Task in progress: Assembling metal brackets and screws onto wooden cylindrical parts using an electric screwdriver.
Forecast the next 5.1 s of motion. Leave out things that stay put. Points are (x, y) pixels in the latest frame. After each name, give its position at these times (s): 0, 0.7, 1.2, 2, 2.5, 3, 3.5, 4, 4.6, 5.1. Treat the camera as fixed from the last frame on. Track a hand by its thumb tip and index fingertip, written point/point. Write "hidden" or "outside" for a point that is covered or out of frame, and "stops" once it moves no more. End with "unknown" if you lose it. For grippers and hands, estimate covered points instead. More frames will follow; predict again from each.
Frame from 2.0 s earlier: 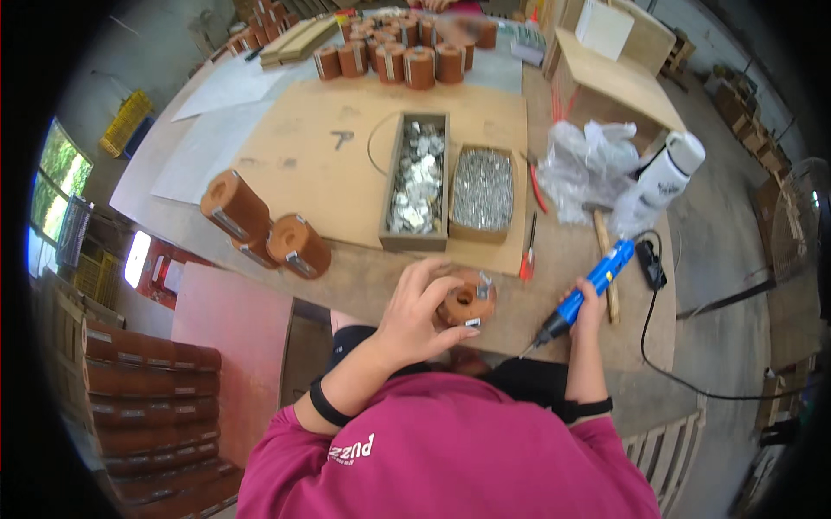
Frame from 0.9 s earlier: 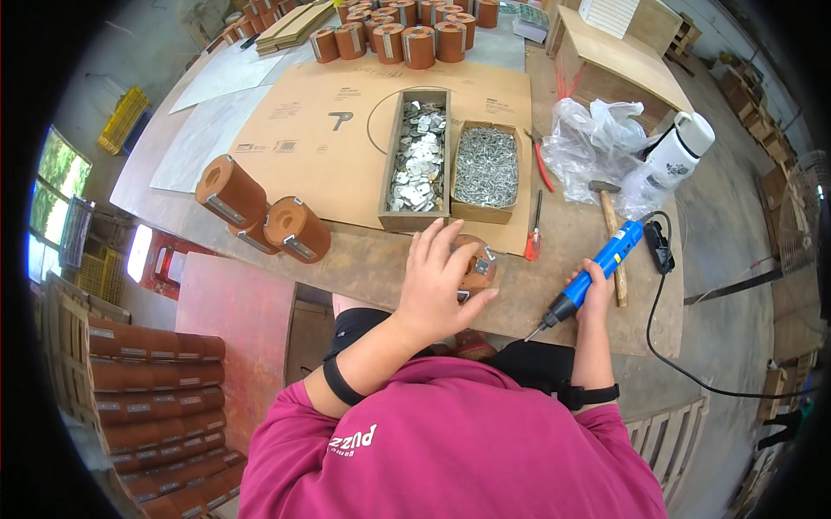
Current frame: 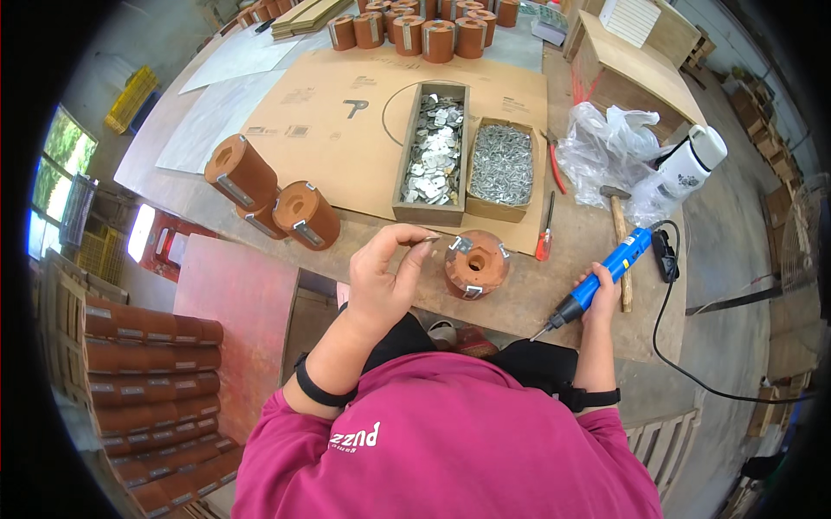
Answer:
blue electric screwdriver: (601, 276) (603, 275) (603, 275) (605, 275) (604, 275) (602, 275) (600, 275) (599, 275) (597, 273) (650, 238)
small metal bracket: (430, 239) (457, 269) (473, 288) stops
left hand: (426, 249)/(425, 237) (461, 288)/(472, 280) (469, 299)/(474, 273) (479, 303)/(478, 278) unknown

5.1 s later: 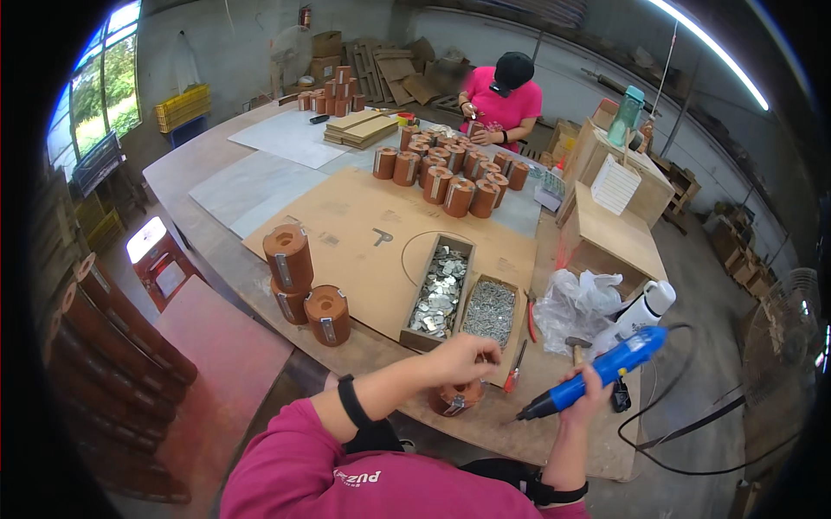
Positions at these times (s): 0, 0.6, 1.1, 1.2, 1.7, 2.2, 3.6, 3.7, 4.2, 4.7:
blue electric screwdriver: (600, 371) (616, 388) (602, 366) (601, 365) (581, 351) (566, 343) (553, 324) (551, 327) (559, 333) (594, 372)
brown wooden cylinder: (454, 396) (454, 396) (454, 396) (454, 396) (454, 396) (457, 379) (462, 382) stops
small screw: (491, 362) (486, 403) (477, 398) (474, 397) (462, 398) (454, 392) hidden hidden hidden hidden
left hand: (497, 371)/(496, 360) (481, 410)/(479, 401) (470, 402)/(470, 395) (466, 403)/(466, 394) (462, 417)/(469, 401) (456, 413)/(466, 393) (464, 413)/(464, 391) (463, 412)/(463, 389) (460, 413)/(463, 387) (458, 408)/(462, 389)
right hand: (585, 370)/(595, 359) (600, 388)/(628, 351) (557, 375)/(604, 324) (560, 373)/(606, 318) (518, 363)/(565, 314) (497, 359)/(543, 313) (483, 354)/(509, 312) (481, 356)/(510, 312) (499, 359)/(527, 310) (570, 372)/(588, 352)

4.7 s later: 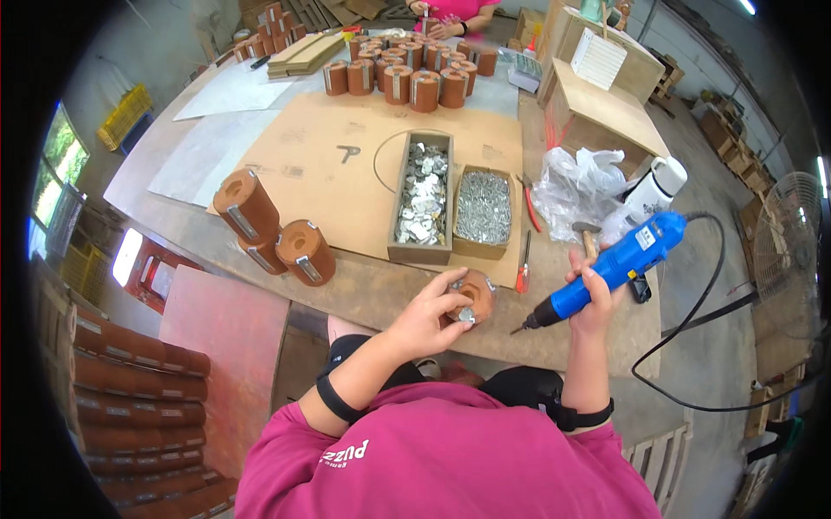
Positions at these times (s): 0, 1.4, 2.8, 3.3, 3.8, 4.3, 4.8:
blue electric screwdriver: (613, 269) (583, 308) stops
left hand: (468, 328)/(468, 305) (486, 333)/(472, 304) stops
right hand: (587, 271)/(602, 245) (576, 303)/(580, 299) stops

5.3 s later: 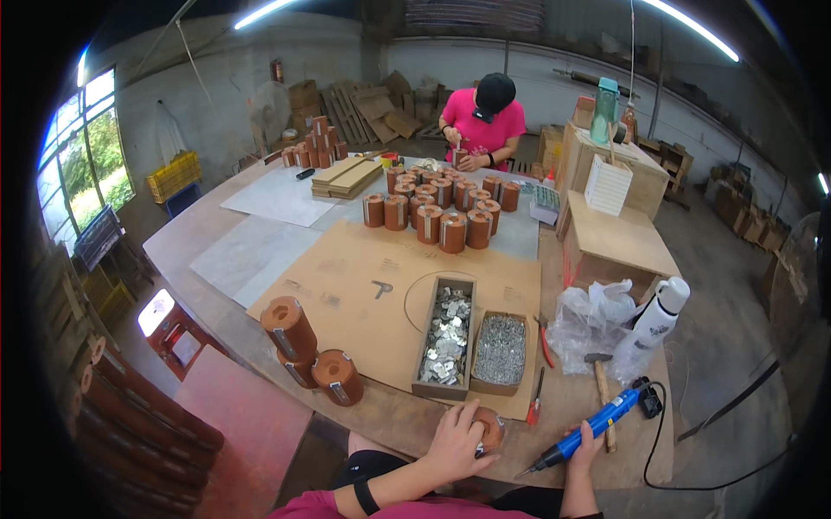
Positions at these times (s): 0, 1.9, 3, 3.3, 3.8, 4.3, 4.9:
small metal bracket: hidden hidden (469, 381) (472, 394) (477, 415) (482, 434) (479, 437)
left hand: (493, 454)/(479, 431) (451, 369)/(446, 354) (471, 387)/(474, 377) (479, 412)/(485, 409) (478, 432)/(483, 423) (481, 445)/(485, 425) (481, 446)/(481, 429)

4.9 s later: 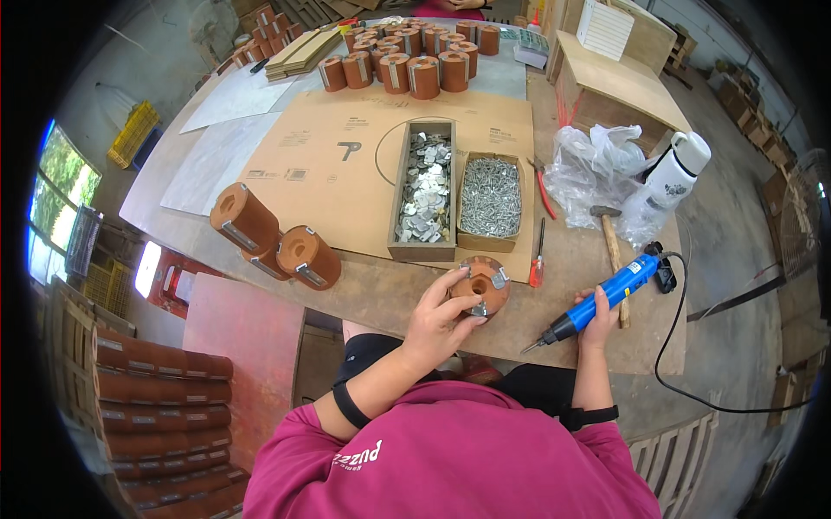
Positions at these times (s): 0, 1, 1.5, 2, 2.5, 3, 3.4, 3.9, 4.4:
blue electric screwdriver: (602, 297) (603, 295) (603, 294) (601, 294) (661, 270) (675, 311) (673, 315) (676, 319) (679, 321)
small screw: hidden hidden hidden (504, 198) (506, 308) (507, 326) (510, 329) (508, 339) (510, 343)
left hand: (479, 322)/(476, 301) (491, 223)/(489, 207) (499, 219)/(488, 207) (504, 207)/(498, 197) (506, 313)/(501, 299) (510, 336)/(504, 324) (511, 341)/(505, 327) (506, 349)/(504, 336) (502, 349)/(502, 339)
right hand: (600, 288)/(600, 287) (596, 289)/(597, 286) (596, 288)/(598, 285) (597, 287)/(599, 285) (654, 270)/(656, 237) (674, 313)/(691, 252) (662, 322)/(685, 252) (663, 336)/(688, 249) (665, 342)/(690, 248)

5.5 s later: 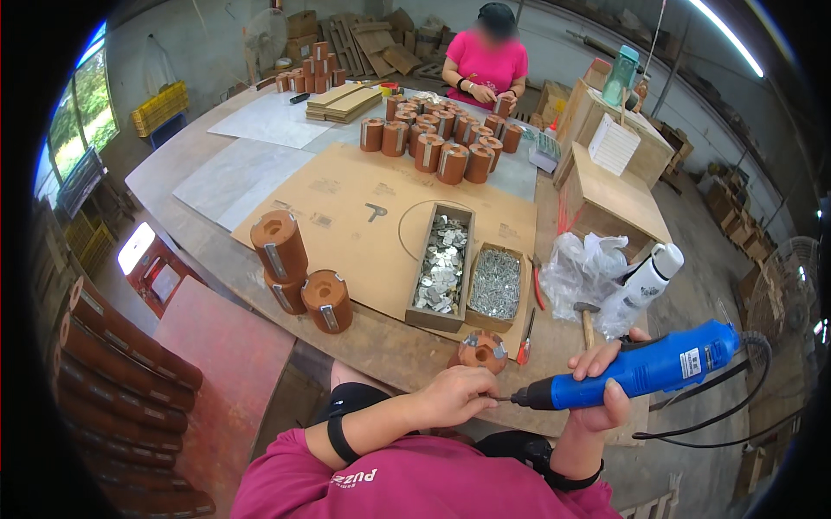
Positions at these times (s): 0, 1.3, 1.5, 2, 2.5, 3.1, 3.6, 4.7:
blue electric screwdriver: (636, 371) (619, 341) (618, 339) (603, 305) (587, 306) (580, 306) (580, 302) (578, 291)
small screw: (497, 398) (490, 377) (492, 376) hidden hidden hidden hidden hidden
left hand: (493, 406)/(493, 396) (483, 383)/(488, 373) (480, 381)/(489, 370) (463, 368)/(485, 357) (462, 372)/(484, 362) (477, 382)/(487, 356) (477, 389)/(482, 361) (473, 381)/(479, 362)
right hand: (611, 386)/(639, 322) (574, 355)/(609, 290) (564, 352)/(608, 289) (536, 323)/(577, 266) (519, 327)/(557, 274) (510, 333)/(546, 283) (516, 326)/(537, 293) (516, 320)/(537, 279)

